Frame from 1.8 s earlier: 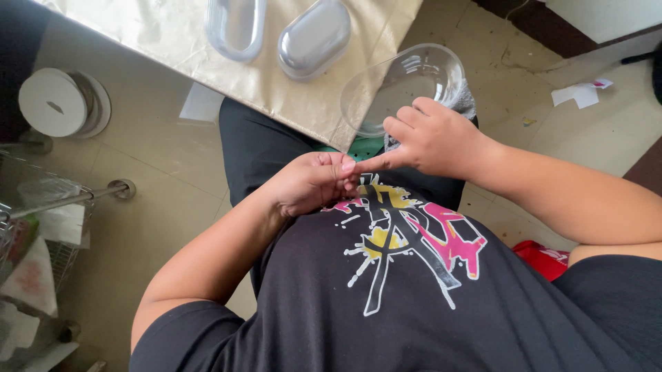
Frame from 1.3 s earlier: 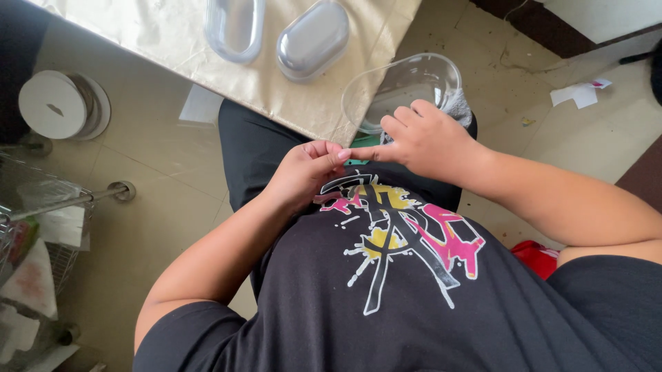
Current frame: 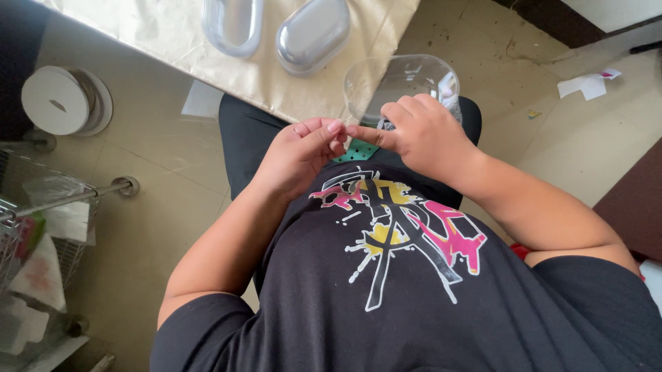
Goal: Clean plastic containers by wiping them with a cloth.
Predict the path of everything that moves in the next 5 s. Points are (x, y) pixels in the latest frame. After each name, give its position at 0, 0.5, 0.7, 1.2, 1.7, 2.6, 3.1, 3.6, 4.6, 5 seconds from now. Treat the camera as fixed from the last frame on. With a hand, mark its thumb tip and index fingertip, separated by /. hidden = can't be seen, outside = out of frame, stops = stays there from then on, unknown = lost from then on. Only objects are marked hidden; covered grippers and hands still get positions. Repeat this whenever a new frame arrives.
clear oval plastic container: (400, 93) (390, 97) (378, 105) (384, 129) (397, 115) (396, 115) (347, 109) (331, 118) (345, 128) (354, 132)
gray cloth: (448, 98) (438, 103) (422, 106) (428, 108) (434, 109) (450, 114) (378, 144) (363, 164) (396, 71) (362, 132)
left hand: (333, 123)/(343, 132) (334, 134)/(337, 140) (333, 129)/(338, 141) (305, 108)/(315, 124) (333, 128)/(342, 138) (345, 165)/(351, 174) (362, 137)/(318, 74) (347, 126)/(328, 80) (358, 142)/(340, 86) (365, 159)/(354, 92)
right hand: (385, 133)/(341, 131) (380, 142)/(334, 135) (365, 142)/(340, 133) (366, 149)/(363, 138) (371, 159)/(359, 151) (382, 169)/(361, 167) (396, 91)/(366, 94) (385, 103)/(352, 108) (440, 68)/(431, 30) (356, 157)/(335, 146)

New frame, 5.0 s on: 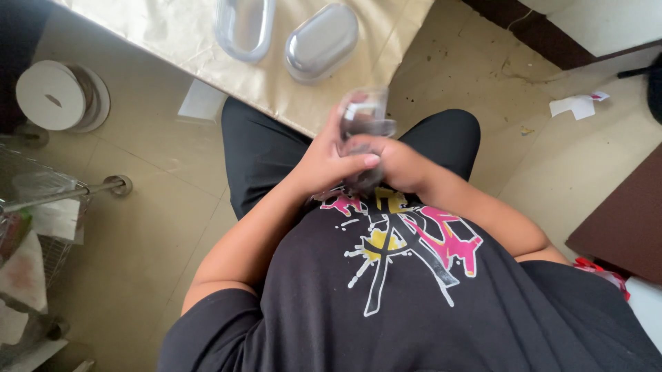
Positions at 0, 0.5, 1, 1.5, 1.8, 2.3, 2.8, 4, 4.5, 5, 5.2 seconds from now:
clear oval plastic container: (362, 134) (368, 137) (374, 139) (365, 136) (310, 106) (353, 162) (334, 154) (358, 152) (347, 134) (329, 102) (344, 113)
gray cloth: (367, 134) (386, 131) (371, 173) (386, 100) (406, 92) (405, 88) (396, 79) (425, 101) (350, 93) (349, 92) (359, 118)
left hand: (372, 160)/(362, 96) (374, 138)/(380, 104) (378, 149)/(378, 93) (374, 131)/(365, 90) (284, 93)/(311, 68) (320, 156)/(388, 122) (294, 144)/(364, 108) (328, 123)/(396, 124) (354, 109)/(375, 99) (322, 96)/(334, 66) (342, 103)/(353, 78)
right hand: (361, 159)/(341, 147) (358, 162)/(351, 147) (362, 177)/(348, 155) (387, 116)/(378, 95) (429, 90)/(427, 77) (389, 116)/(391, 98) (415, 108)/(412, 96) (390, 94)/(382, 66) (344, 134)/(358, 81) (370, 174)/(338, 162) (375, 161)/(347, 147)

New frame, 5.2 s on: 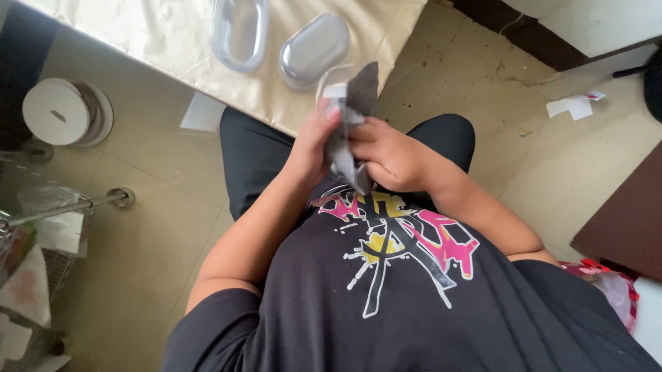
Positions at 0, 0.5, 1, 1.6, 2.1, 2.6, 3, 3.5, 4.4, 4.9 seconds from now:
clear oval plastic container: (339, 119) (364, 118) (362, 112) (322, 109) (367, 144) (344, 92) (392, 128) (320, 93) (420, 93) (352, 93)
gray cloth: (355, 124) (371, 128) (372, 140) (342, 141) (415, 137) (442, 79) (384, 93) (337, 97) (413, 97) (361, 108)
left hand: (337, 109)/(348, 85) (375, 133)/(335, 59) (366, 124)/(325, 59) (332, 130)/(297, 67) (336, 111)/(348, 98) (346, 127)/(365, 90) (398, 169)/(411, 126) (382, 160)/(356, 71) (430, 179)/(416, 105) (381, 151)/(361, 46)
right hand: (371, 165)/(344, 152) (381, 146)/(362, 140) (383, 181)/(332, 148) (342, 181)/(328, 167) (439, 110)/(415, 112) (474, 114)/(442, 66) (413, 101)/(398, 62) (364, 147)/(359, 95) (433, 123)/(432, 86) (378, 148)/(378, 97)

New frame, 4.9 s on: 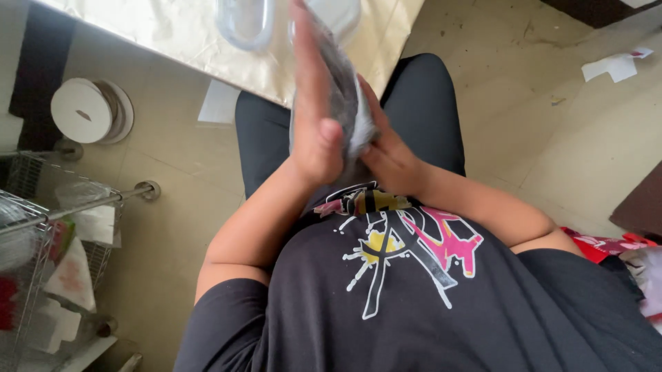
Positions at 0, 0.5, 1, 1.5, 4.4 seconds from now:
clear oval plastic container: (331, 83) (386, 156) (366, 148) (334, 128) hidden
gray cloth: (341, 98) (403, 131) (399, 130) (393, 122) (484, 106)
left hand: (354, 146)/(330, 32) (398, 182)/(403, 172) (338, 107)/(338, 129) (285, 92)/(299, 114) outside
right hand: (368, 138)/(367, 82) (404, 107)/(410, 126) (406, 151)/(395, 136) (404, 125)/(393, 111) (491, 86)/(480, 84)

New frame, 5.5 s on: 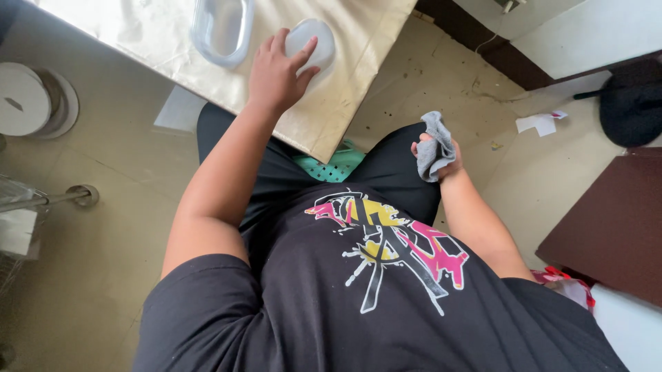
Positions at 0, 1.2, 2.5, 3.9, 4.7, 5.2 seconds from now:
gray cloth: (435, 147) (384, 136) (417, 155) (389, 111) (361, 115) (361, 134)
clear oval plastic container: hidden (379, 87) (434, 105) (387, 116) (370, 90) (383, 63)
nested clear oval plastic containers: (305, 50) (390, 71) (302, 26) (308, 72) stops
left hand: (315, 70)/(316, 38) (353, 82)/(353, 42) (299, 31)/outside (380, 120)/(397, 123) (377, 145)/(385, 86) (385, 156)/(396, 77)
right hand: (441, 128)/(438, 132) (392, 120)/(391, 91) (430, 130)/(432, 124) (451, 163)/(399, 106) (390, 188)/(369, 129) (364, 200)/(359, 155)

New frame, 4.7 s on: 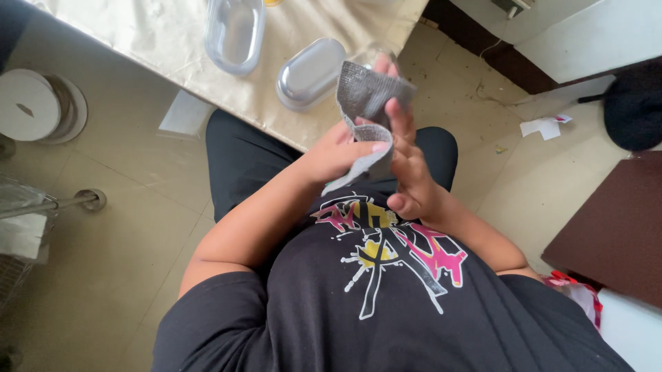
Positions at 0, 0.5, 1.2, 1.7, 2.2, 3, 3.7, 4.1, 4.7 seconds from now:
gray cloth: (367, 116) (367, 135) (400, 139) (423, 135) (391, 130) (385, 145) (407, 165) (403, 124) (373, 156)
clear oval plastic container: (376, 91) (390, 64) (439, 60) (434, 73) (391, 98) (403, 119) (371, 169) (383, 122) (372, 118)
left hand: (384, 146)/(391, 87) (391, 156)/(402, 78) (374, 119)/(394, 137) (402, 202)/(415, 188) (373, 152)/(404, 73) (404, 191)/(427, 162) (342, 116)/(377, 157) (384, 161)/(370, 86) (358, 106)/(360, 80)
right hand: (397, 188)/(376, 130) (370, 201)/(365, 156) (382, 196)/(377, 160) (457, 120)/(472, 64) (393, 184)/(404, 122) (402, 190)/(392, 152) (440, 127)/(425, 130) (434, 100)/(417, 89) (365, 142)/(373, 125)

